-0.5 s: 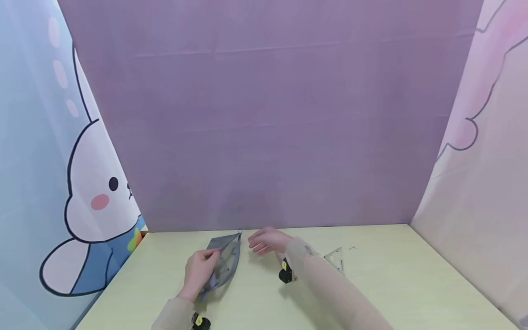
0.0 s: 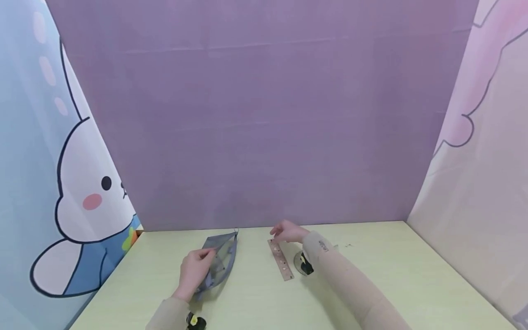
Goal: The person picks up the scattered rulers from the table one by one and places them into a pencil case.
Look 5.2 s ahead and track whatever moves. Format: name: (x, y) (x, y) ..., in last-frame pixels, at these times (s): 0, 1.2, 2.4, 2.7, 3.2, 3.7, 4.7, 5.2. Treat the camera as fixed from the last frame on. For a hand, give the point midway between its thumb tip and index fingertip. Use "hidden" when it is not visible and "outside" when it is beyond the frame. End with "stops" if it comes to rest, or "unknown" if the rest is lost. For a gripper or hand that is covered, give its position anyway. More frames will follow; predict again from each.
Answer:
right hand: (270, 239) (273, 250) (280, 236) (280, 236) (279, 234) (277, 233) (272, 238) (273, 237)

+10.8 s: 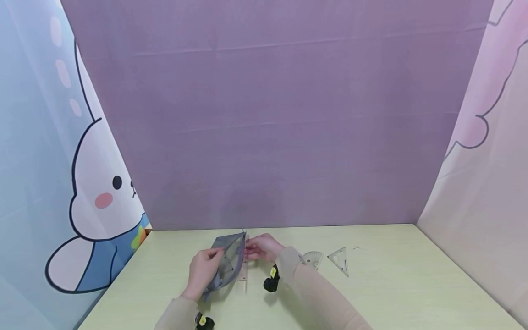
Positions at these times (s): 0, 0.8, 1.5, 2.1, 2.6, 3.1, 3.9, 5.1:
pink straight ruler: (243, 260) (238, 261) (232, 263) (227, 263) (225, 263) (224, 264) hidden hidden
right hand: (244, 246) (241, 247) (237, 247) (234, 248) (233, 248) (236, 249) (288, 243) (314, 268)

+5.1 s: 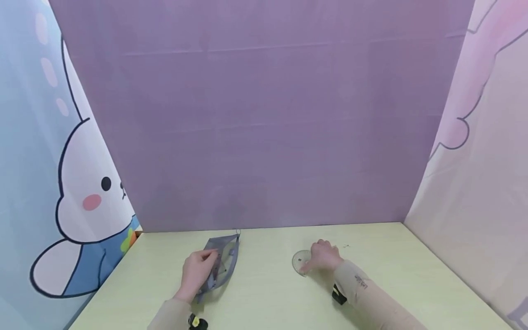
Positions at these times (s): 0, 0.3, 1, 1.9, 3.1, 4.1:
clear semicircular protractor: (302, 262) (301, 259) (300, 256) (294, 254) (286, 249) (274, 251)
right hand: (306, 267) (305, 257) (303, 250) (297, 248) (288, 243) (276, 244)

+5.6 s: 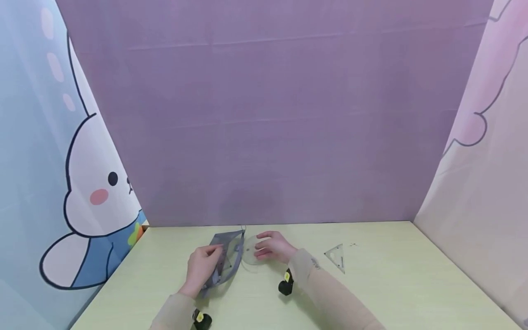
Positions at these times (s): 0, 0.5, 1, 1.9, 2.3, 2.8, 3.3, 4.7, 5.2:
clear semicircular protractor: (253, 250) (246, 251) (240, 251) (234, 252) (231, 254) (229, 254) (229, 255) (227, 256) hidden
right hand: (255, 243) (249, 245) (246, 245) (240, 245) (238, 245) (236, 245) (234, 246) (234, 245) (243, 241)

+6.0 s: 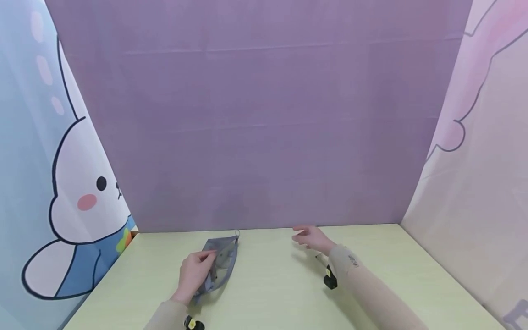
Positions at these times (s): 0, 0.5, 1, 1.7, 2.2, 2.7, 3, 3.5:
right hand: (291, 234) (319, 236) (331, 251) (329, 258) (329, 257) (328, 246) (327, 241) (325, 242)

